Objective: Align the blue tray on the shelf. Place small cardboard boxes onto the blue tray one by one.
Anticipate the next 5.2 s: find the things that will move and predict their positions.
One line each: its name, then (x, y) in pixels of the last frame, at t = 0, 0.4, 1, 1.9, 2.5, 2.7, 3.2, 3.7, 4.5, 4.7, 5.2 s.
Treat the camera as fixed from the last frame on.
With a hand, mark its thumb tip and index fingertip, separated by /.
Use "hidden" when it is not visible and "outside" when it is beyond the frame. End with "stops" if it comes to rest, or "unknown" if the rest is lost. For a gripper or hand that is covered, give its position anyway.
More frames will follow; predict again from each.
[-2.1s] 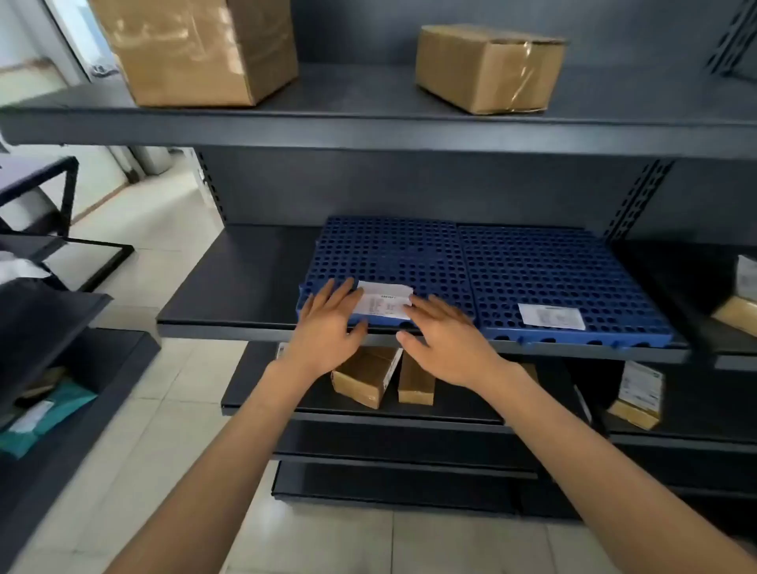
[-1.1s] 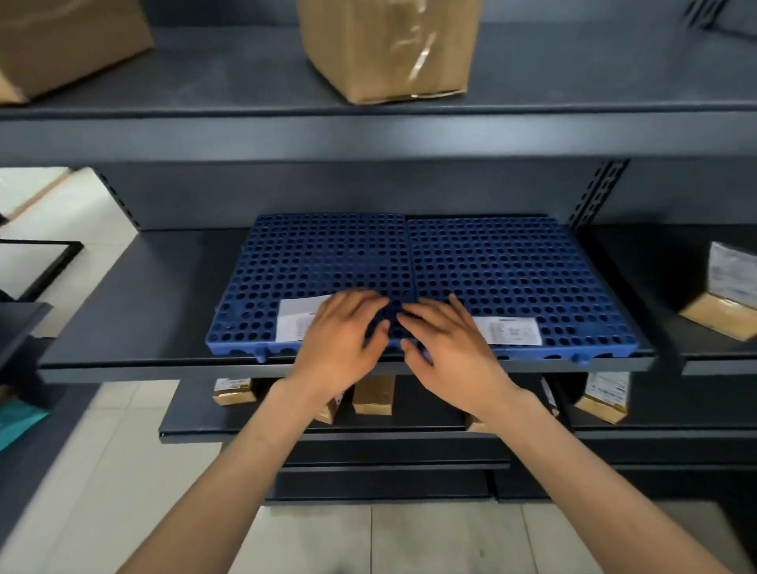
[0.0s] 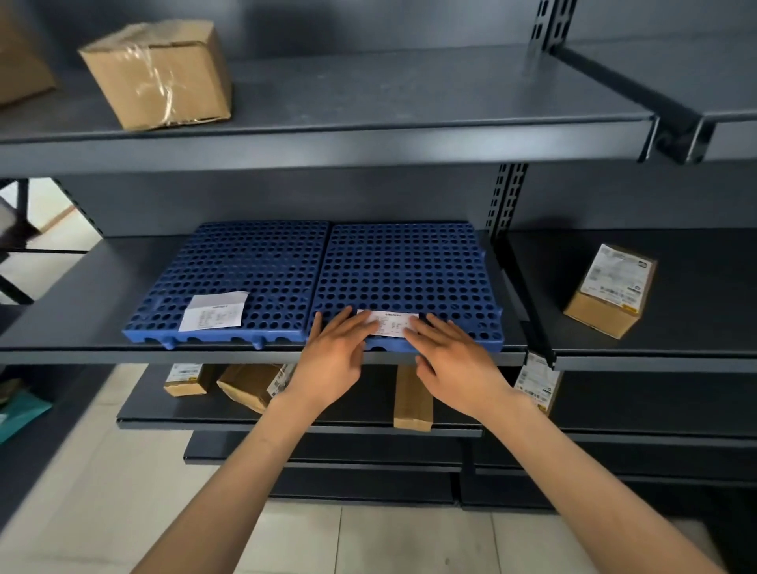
small cardboard box with white label: (610, 291) (610, 291) (610, 291) (610, 291) (610, 291) (610, 291) (610, 291) (607, 286) (364, 235) (357, 237) (356, 235)
left hand: (360, 344)/(375, 320) (351, 352)/(371, 324) (370, 330)/(384, 302) (379, 354)/(394, 333) (380, 348)/(396, 329) (393, 335)/(408, 317) (567, 315)/(578, 274) (604, 328)/(611, 281) (354, 260)/(359, 227) (341, 246)/(348, 221) (341, 251)/(352, 224)
right hand: (418, 355)/(407, 324) (414, 348)/(405, 324) (426, 338)/(418, 310) (417, 357)/(410, 335) (417, 352)/(411, 336) (425, 340)/(417, 319) (596, 322)/(600, 282) (630, 332)/(646, 284) (381, 255)/(377, 221) (367, 245)/(361, 214) (366, 249)/(358, 221)

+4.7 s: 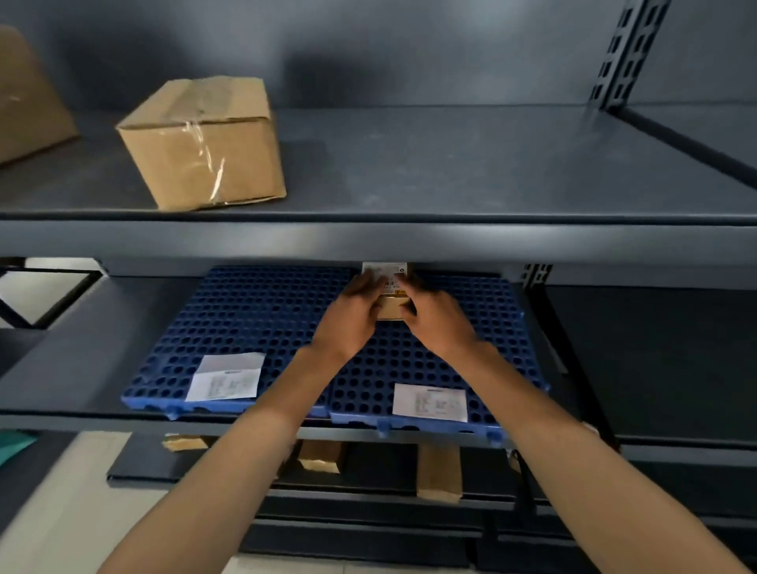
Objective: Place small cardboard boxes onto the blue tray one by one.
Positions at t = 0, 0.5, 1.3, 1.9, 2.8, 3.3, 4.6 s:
small cardboard box with white label: (387, 290) (385, 288) (388, 285) (388, 285) (388, 285) (388, 285) (377, 276)
small cardboard box with white label: (582, 457) (582, 457) (582, 457) (582, 457) (620, 526) (607, 457) (427, 291)
left hand: (373, 305)/(381, 276) (372, 309)/(385, 279) (511, 337)/(518, 298) (607, 544)/(606, 499) outside/(608, 520) (592, 555)/(598, 474) (409, 316)/(405, 268)
right hand: (403, 305)/(396, 270) (401, 309)/(392, 277) (523, 355)/(519, 305) (629, 547)/(618, 506) outside/(638, 529) (607, 552)/(648, 463) (447, 311)/(447, 270)

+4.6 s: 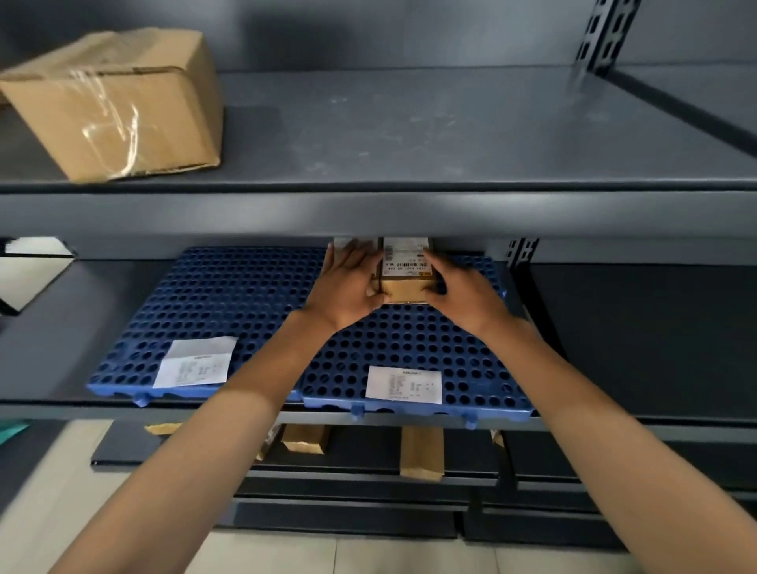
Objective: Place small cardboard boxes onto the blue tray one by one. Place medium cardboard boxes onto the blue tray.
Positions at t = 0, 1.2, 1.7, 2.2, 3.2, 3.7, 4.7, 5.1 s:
small cardboard box with white label: (354, 254) hidden (345, 271) stops
small plain cardboard box: (421, 452) (422, 431) (400, 528) (477, 282) (456, 266) stops
small plain cardboard box: (306, 438) (306, 438) (306, 438) (306, 438) (306, 438) (306, 438) (306, 417) (280, 460)
medium cardboard box with barcode label: (269, 440) (269, 440) (269, 440) (269, 440) (269, 440) (269, 440) (238, 421) (242, 432)
left hand: (386, 296)/(382, 247) (418, 481)/(423, 440) outside/(409, 561) (472, 352)/(474, 292) (401, 319)/(402, 269) (196, 497)/(207, 460) (273, 463)/(285, 418) (245, 526)/(256, 469)
right hand: (425, 290)/(425, 247) (428, 479)/(429, 436) outside/(416, 539) (488, 355)/(493, 285) (404, 317)/(397, 257) (207, 506)/(211, 455) (294, 448)/(295, 418) (249, 529)/(255, 476)

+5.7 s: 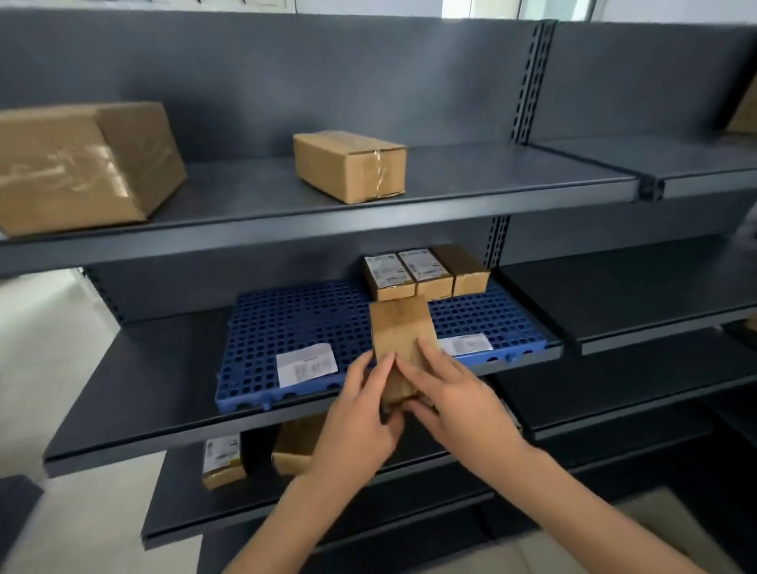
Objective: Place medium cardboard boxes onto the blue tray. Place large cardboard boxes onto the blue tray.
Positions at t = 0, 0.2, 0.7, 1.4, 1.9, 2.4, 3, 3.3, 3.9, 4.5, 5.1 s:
small plain cardboard box: (405, 343) (414, 291) (394, 266) (390, 261) stops
medium cardboard box with barcode label: (299, 446) (299, 446) (299, 446) (305, 444) (309, 443) (297, 463) (236, 418) (246, 314) (263, 297) stops
left hand: (402, 408)/(391, 349) (416, 342)/(405, 294) (399, 273)/(387, 248) (332, 397)/(336, 373) (300, 474)/(294, 423) (294, 524)/(282, 470) (257, 501)/(199, 448) (242, 358)/(211, 333) (257, 319)/(239, 288) (211, 396)/(194, 362) (224, 489)/(211, 457)
right hand: (407, 403)/(397, 354) (423, 337)/(412, 300) (395, 275)/(386, 256) (349, 413)/(334, 391) (317, 475)/(313, 429) (311, 516)/(306, 467) (259, 489)/(293, 394) (247, 352)/(270, 307) (263, 312)/(281, 285) (234, 396)/(229, 376) (235, 477)/(238, 438)

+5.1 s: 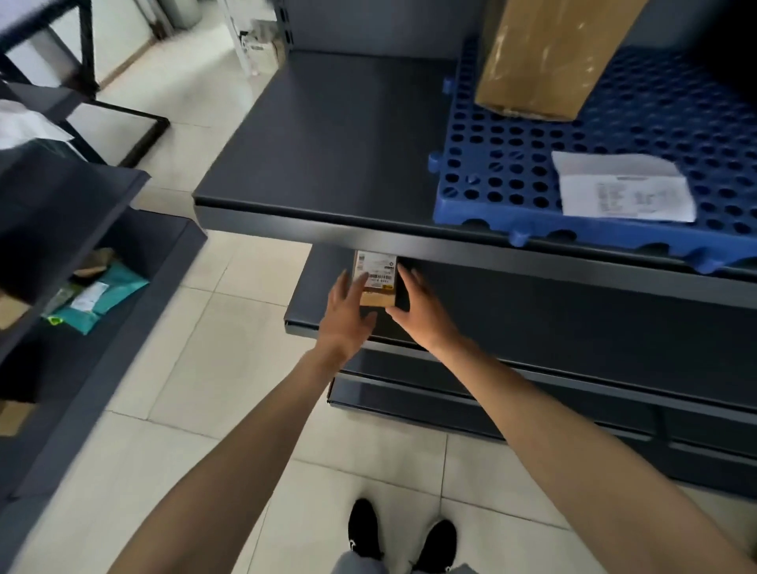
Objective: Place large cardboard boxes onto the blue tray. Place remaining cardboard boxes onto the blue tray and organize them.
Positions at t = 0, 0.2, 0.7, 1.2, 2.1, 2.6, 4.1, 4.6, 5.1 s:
small cardboard box with white label: (375, 277) (376, 271) (388, 335) outside outside outside outside stops
left hand: (373, 313)/(364, 273) (371, 297)/(364, 263) (384, 396)/(378, 348) outside/(726, 487) outside outside unknown
right hand: (387, 306)/(399, 263) (378, 301)/(388, 263) (401, 387)/(403, 335) outside outside outside unknown

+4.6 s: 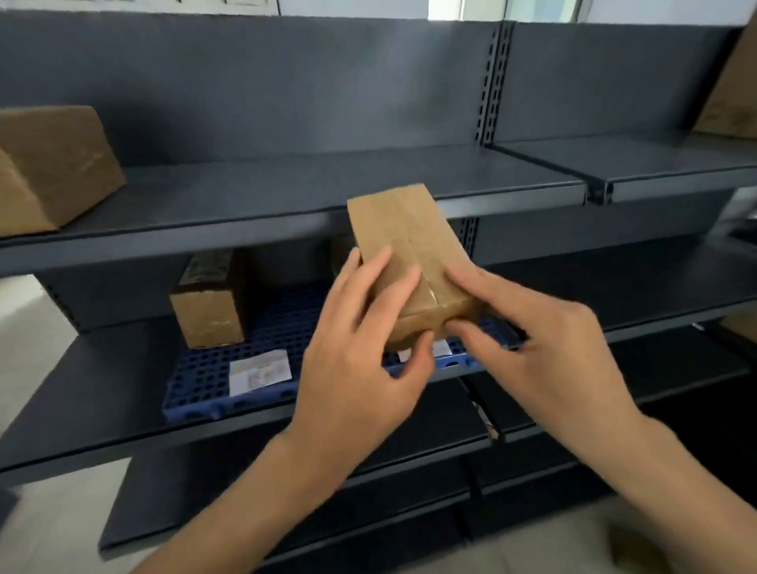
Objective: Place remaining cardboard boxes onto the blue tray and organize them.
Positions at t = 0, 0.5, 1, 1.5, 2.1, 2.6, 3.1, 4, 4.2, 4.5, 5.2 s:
small plain cardboard box: (355, 267) (355, 267) (355, 267) (355, 267) (369, 264) (379, 260) (401, 248) stops
small taped cardboard box: (412, 260) (459, 261) (446, 262) (439, 258) (438, 258) (440, 257) (444, 251) stops
left hand: (426, 333)/(409, 269) (465, 298)/(459, 267) (443, 271)/(434, 248) (370, 241)/(359, 234) (370, 252)/(358, 256) (370, 245)/(360, 248) (381, 263)/(357, 237) (378, 294)/(386, 253) (380, 294)/(387, 253) (384, 292)/(395, 252) (400, 286)/(403, 250)
right hand: (453, 332)/(452, 263) (478, 294)/(478, 268) (455, 268)/(452, 247) (464, 239)/(458, 235) (439, 246)/(437, 252) (440, 242)/(437, 250) (444, 253)/(456, 224) (440, 282)/(430, 244) (440, 281)/(428, 246) (440, 278)/(429, 242) (441, 280)/(430, 239)

